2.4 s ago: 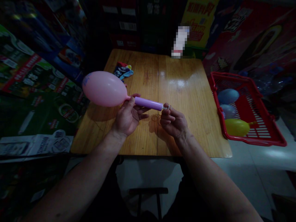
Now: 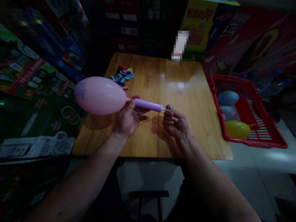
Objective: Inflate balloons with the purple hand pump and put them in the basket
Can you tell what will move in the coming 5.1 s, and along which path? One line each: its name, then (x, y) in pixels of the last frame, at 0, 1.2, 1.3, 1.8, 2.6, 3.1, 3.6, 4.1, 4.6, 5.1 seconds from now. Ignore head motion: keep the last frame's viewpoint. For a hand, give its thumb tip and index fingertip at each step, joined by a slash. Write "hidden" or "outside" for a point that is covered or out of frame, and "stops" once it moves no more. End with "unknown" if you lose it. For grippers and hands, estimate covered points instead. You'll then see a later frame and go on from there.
pink balloon: (100, 96) (109, 89) (107, 90) (105, 93) (100, 82) (109, 85) (101, 94) (106, 89) (104, 92) (101, 89)
right hand: (170, 108)/(171, 107) (164, 110)/(165, 109) (164, 111)/(164, 109) (164, 110)/(164, 108) (172, 107)/(172, 105) (172, 108)/(171, 106) (167, 108)/(167, 107) (164, 111)/(164, 110) stops

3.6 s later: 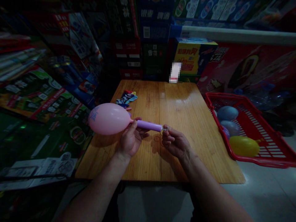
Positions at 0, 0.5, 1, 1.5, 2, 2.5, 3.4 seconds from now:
pink balloon: (110, 119) (114, 115) (112, 117) (110, 115) (113, 115) (88, 115) (78, 118)
purple hand pump: (149, 126) (149, 127) (147, 127) (148, 128) (149, 129) (164, 121) hidden
left hand: (137, 121)/(140, 119) (136, 122)/(139, 120) (136, 122)/(140, 121) (137, 123)/(140, 121) (138, 124)/(140, 123) (114, 115)/(118, 115) (106, 122)/(108, 122)
right hand: (167, 128)/(167, 127) (164, 131)/(164, 130) (164, 131)/(163, 130) (165, 132)/(163, 131) (157, 131)/(156, 135) (169, 125)/(169, 126) unknown

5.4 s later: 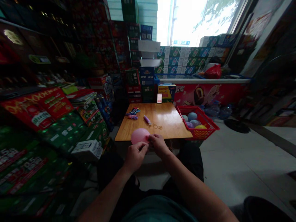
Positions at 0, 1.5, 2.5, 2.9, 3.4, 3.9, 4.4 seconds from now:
pink balloon: (140, 137) (139, 143) (147, 146) (147, 150) (148, 146) (147, 152) (149, 149)
left hand: (149, 145)/(151, 147) (142, 133)/(143, 135) (149, 132)/(149, 133) (151, 135)/(150, 136) (148, 131)/(146, 130) (154, 137)/(155, 137) (152, 134)/(149, 134)

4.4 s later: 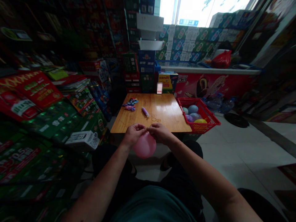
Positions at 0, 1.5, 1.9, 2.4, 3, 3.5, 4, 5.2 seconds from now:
pink balloon: (145, 146) (143, 152) (145, 150) (146, 147) (161, 125) (180, 115) (193, 112) (193, 120)
left hand: (149, 129)/(145, 129) (148, 134)/(146, 130) (147, 133)/(148, 134) (147, 129)/(146, 130) (156, 120)/(153, 119) (180, 111)/(175, 110) (192, 110)/(189, 107) (185, 117)/(184, 114)
right hand: (147, 130)/(151, 132) (143, 129)/(147, 133) (143, 129)/(145, 132) (148, 130)/(150, 132) (173, 120)/(174, 122) (191, 114)/(192, 115) (202, 110)/(201, 111) (198, 121)/(196, 121)

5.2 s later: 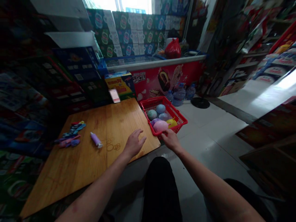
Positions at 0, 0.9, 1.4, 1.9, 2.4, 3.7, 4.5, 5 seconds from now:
purple balloon: (74, 143) (74, 143) (74, 143) (74, 143) hidden (101, 142) (85, 141) (90, 141)
left hand: (145, 137)/(144, 131) outside outside (70, 165)/(71, 158) (73, 144)/(74, 138) (84, 140)/(87, 139) (49, 148)/(48, 149) (67, 144)/(66, 147)
right hand: (163, 134)/(161, 133) (150, 178)/(151, 166) (150, 185)/(151, 170) (139, 177)/(140, 169) (95, 144)/(93, 145) (93, 141)/(97, 138) (107, 130)/(109, 131) (102, 134)/(103, 136)

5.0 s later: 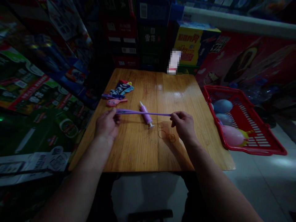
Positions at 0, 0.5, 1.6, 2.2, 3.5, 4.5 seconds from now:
purple hand pump: (146, 114) (146, 114) (151, 117) (151, 122) stops
purple balloon: (139, 113) (140, 124) (124, 112) (123, 111) (128, 112) (132, 112)
left hand: (124, 110)/(123, 114) (131, 115)/(130, 122) (125, 110)/(126, 109) (127, 110)/(126, 110) (134, 112)/(132, 112) (136, 114)/(135, 113)
right hand: (168, 116)/(168, 119) (147, 124)/(147, 125) (160, 121)/(158, 121) (162, 127)/(160, 127) (154, 128)/(155, 131) (154, 128)/(154, 133)

